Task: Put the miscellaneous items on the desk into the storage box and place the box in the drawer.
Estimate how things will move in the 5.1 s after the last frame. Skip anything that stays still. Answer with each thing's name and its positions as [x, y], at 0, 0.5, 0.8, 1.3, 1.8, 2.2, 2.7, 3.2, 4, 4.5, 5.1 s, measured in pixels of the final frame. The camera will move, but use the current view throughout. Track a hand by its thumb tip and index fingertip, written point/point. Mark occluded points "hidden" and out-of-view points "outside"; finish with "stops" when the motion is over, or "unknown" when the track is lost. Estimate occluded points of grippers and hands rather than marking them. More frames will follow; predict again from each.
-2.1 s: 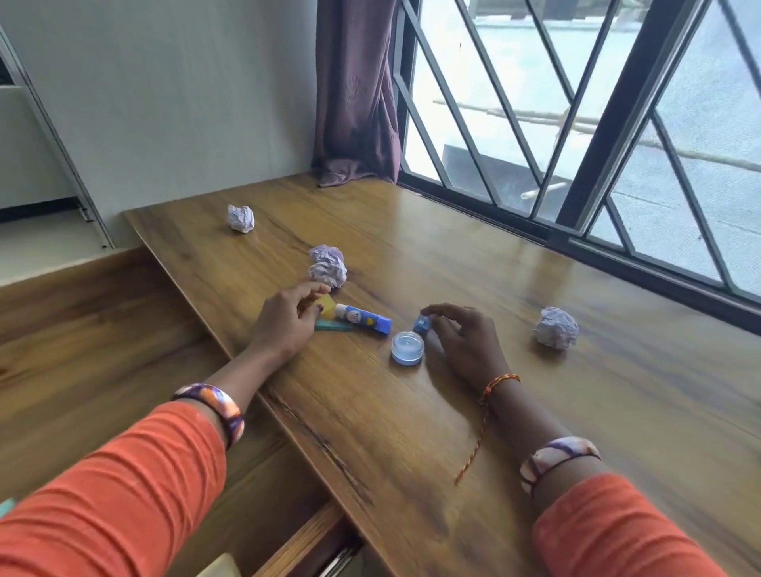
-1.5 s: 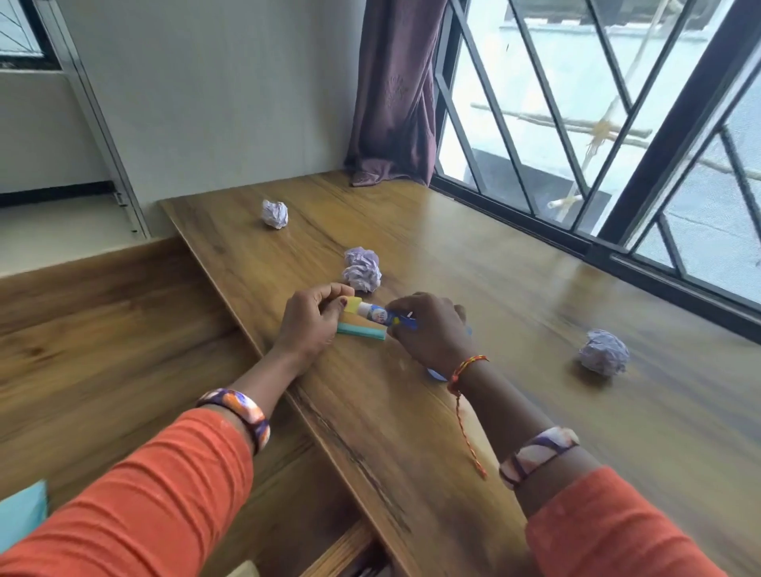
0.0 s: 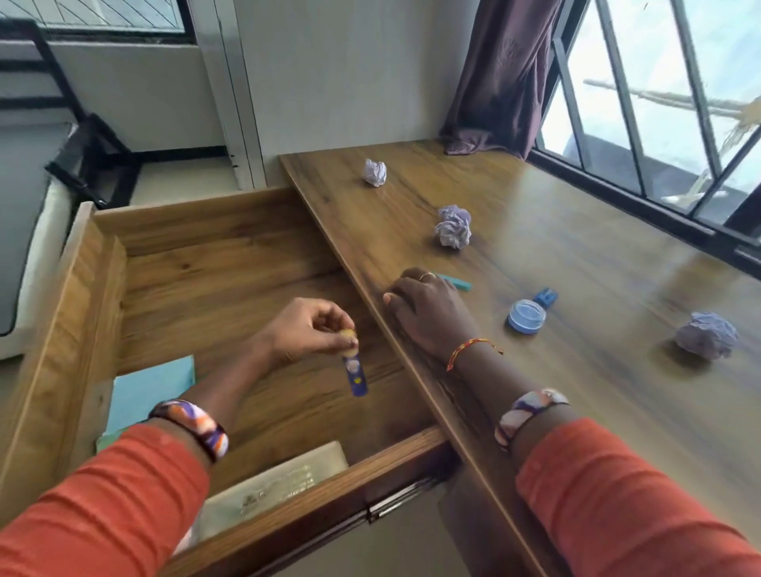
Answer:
blue glue stick with yellow cap: [354, 369] [383, 410] [390, 418] [383, 415] stops
slim teal stick case: [452, 282] [452, 282] [452, 282] [452, 282] [439, 289] [327, 318] [238, 437] stops
small round clear-blue container: [526, 316] [526, 316] [526, 316] [544, 317] [564, 317] [535, 295] [323, 408] [310, 418] [311, 410] stops
small blue sharpener: [546, 297] [546, 297] [546, 297] [546, 297] [546, 297] [438, 335] [286, 387] [260, 451] stops
left hand: [350, 345]/[351, 331] [395, 413]/[400, 391] [405, 421]/[404, 410] [414, 343]/[419, 329] [427, 283]/[431, 278] [312, 328]/[319, 318] [235, 408]/[240, 382] [124, 351]/[128, 345] [121, 353]/[127, 360] [124, 348]/[126, 361] outside/[43, 439]
right hand: [388, 295]/[394, 301] [389, 321]/[389, 298] [391, 323]/[390, 297] [479, 333]/[478, 292] [554, 314]/[550, 298] [528, 292]/[541, 283] [285, 385]/[295, 384] [277, 400]/[293, 385] [93, 421]/[111, 411] outside outside

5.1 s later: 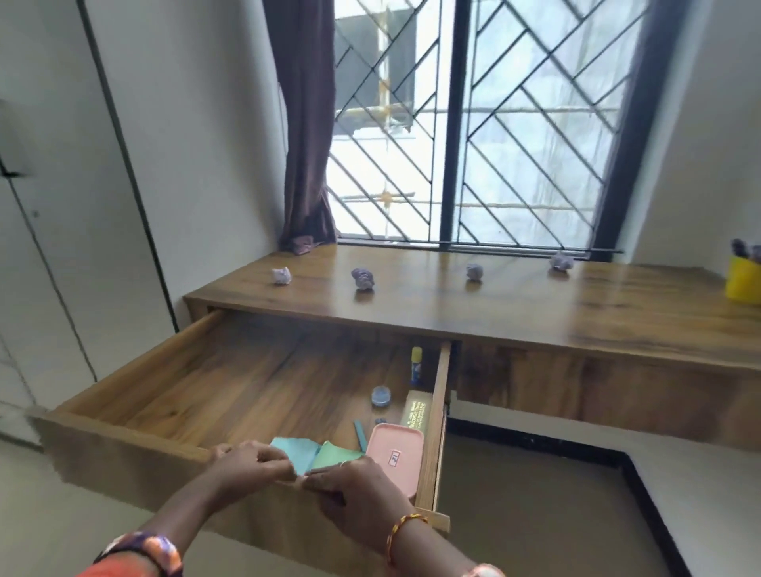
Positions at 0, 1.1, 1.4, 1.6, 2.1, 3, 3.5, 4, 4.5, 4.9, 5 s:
wooden desk drawer: [274, 399] [274, 399] [274, 399] [274, 399] [274, 399] [274, 399] [283, 415] [290, 390] [296, 364] stops
left hand: [299, 464]/[302, 472] [281, 484]/[302, 470] [275, 486]/[299, 469] [272, 489]/[298, 469] [268, 482]/[298, 461] [428, 400]/[425, 392] [281, 452]/[222, 440] [299, 409]/[231, 423] [377, 344]/[338, 310] [368, 352]/[363, 306] [371, 348]/[360, 315]
right hand: [321, 491]/[299, 476] [306, 493]/[316, 479] [296, 493]/[307, 480] [291, 496]/[312, 481] [293, 493]/[317, 479] [415, 441]/[416, 431] [350, 523]/[342, 505] [373, 455]/[361, 454] [399, 372]/[381, 340] [405, 354]/[403, 319] [409, 341]/[402, 321]

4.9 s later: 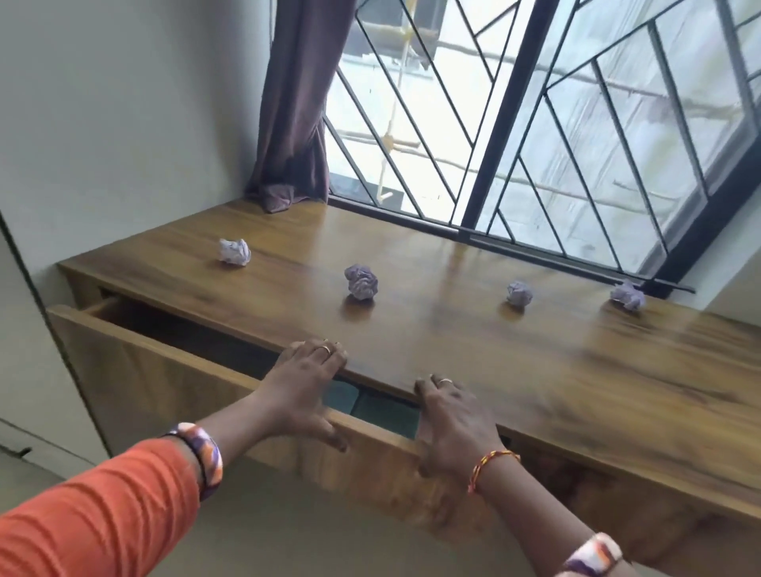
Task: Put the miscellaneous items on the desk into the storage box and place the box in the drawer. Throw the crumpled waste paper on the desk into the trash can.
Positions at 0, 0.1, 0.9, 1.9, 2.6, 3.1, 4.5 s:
wooden desk drawer: [244, 387] [246, 386] [265, 403] [265, 403] hidden hidden hidden
small white crumpled paper ball: [234, 251] [234, 251] [234, 251] [536, 420] outside hidden hidden
large lilac crumpled paper ball: [360, 282] [360, 282] [360, 282] [611, 461] hidden hidden hidden
left hand: [355, 439]/[355, 345] [360, 433]/[348, 356] [318, 305]/[309, 299] [535, 433]/[564, 436] outside outside [529, 295]/[527, 277]
right hand: [417, 457]/[418, 384] [425, 430]/[417, 389] [382, 340]/[400, 346] [596, 470]/[586, 424] outside outside [617, 305]/[607, 293]

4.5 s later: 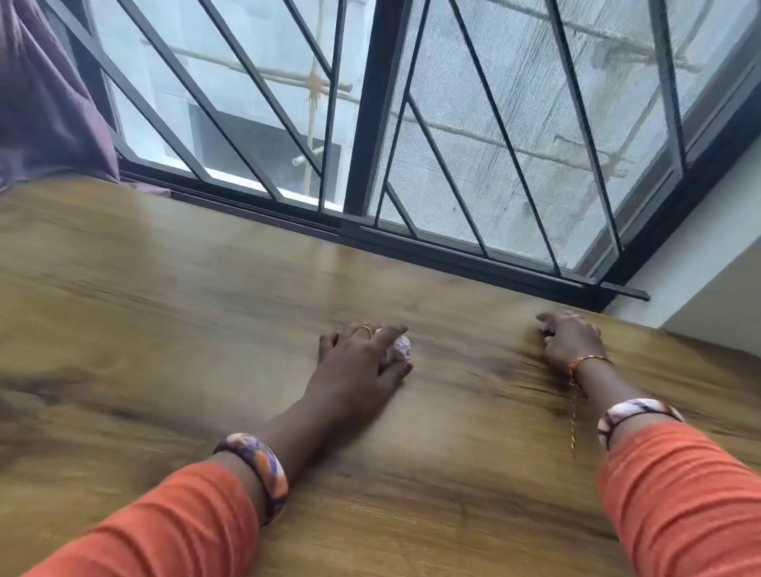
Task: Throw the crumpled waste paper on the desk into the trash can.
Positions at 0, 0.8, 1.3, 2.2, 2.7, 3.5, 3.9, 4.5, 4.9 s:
lilac crumpled paper ball: [397, 349] outside hidden hidden hidden hidden hidden hidden hidden
lilac crumpled paper ball: [547, 332] outside hidden hidden hidden hidden hidden hidden hidden
left hand: [408, 355]/[409, 317] outside unknown
right hand: [551, 338]/[538, 315] outside unknown

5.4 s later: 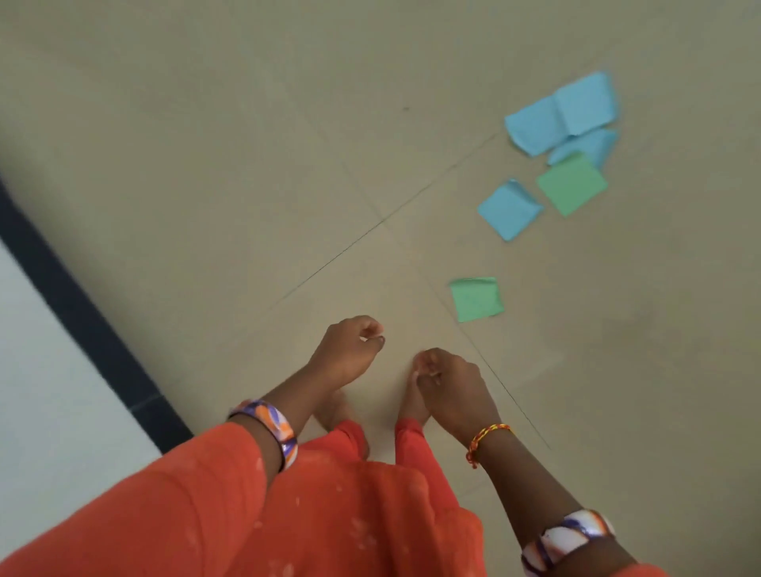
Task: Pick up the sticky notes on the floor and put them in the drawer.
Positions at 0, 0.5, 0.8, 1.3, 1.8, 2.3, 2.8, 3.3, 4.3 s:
green sticky note: [477, 299] [477, 299] [479, 281] [485, 287] [495, 275] [485, 285] [526, 202] [553, 185] [568, 179]
blue sticky note: [510, 209] [510, 209] [510, 209] [510, 209] [510, 209] [510, 209] [507, 186] [499, 197] [505, 141]
bunch of blue sticky notes: [566, 121] [566, 121] [566, 121] [566, 121] [566, 121] [566, 121] [566, 121] [566, 121] [603, 102]
left hand: [380, 339]/[383, 334] [451, 278]/[439, 255] [458, 282]/[460, 269] [468, 270]/[467, 264] [472, 249]/[475, 248] [484, 277]/[487, 270] [521, 179]/[497, 179] [514, 185]/[507, 179] [499, 120]/[504, 129]
right hand: [422, 375]/[412, 362] [480, 316]/[499, 322] [466, 285]/[468, 290] [478, 289]/[506, 307] [468, 266]/[480, 269] [493, 283]/[503, 290] [543, 201]/[543, 201] [557, 190]/[558, 188] [561, 137]/[599, 112]

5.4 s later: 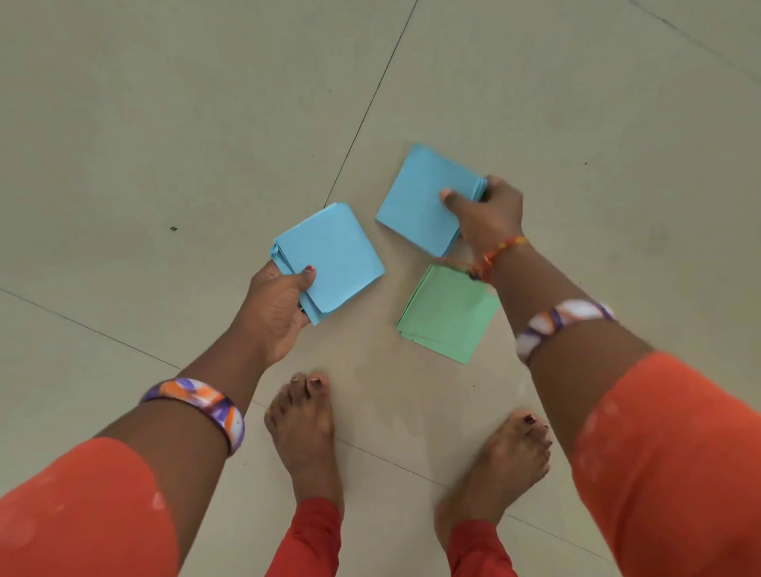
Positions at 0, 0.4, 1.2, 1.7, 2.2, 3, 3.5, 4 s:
green sticky note: [448, 312] [448, 312] [437, 309] [484, 358] hidden hidden hidden hidden
blue sticky note: [329, 259] [331, 280] [302, 338] [318, 350] hidden hidden hidden hidden
bunch of blue sticky notes: [430, 200] [393, 261] [323, 332] [341, 345] hidden hidden hidden hidden
left hand: [315, 270]/[316, 244] [313, 285]/[325, 261] [302, 321]/[297, 308] [326, 339]/[321, 318] unknown
right hand: [440, 192]/[452, 185] [387, 268]/[395, 246] [440, 328]/[465, 259] [496, 366]/[494, 357] unknown

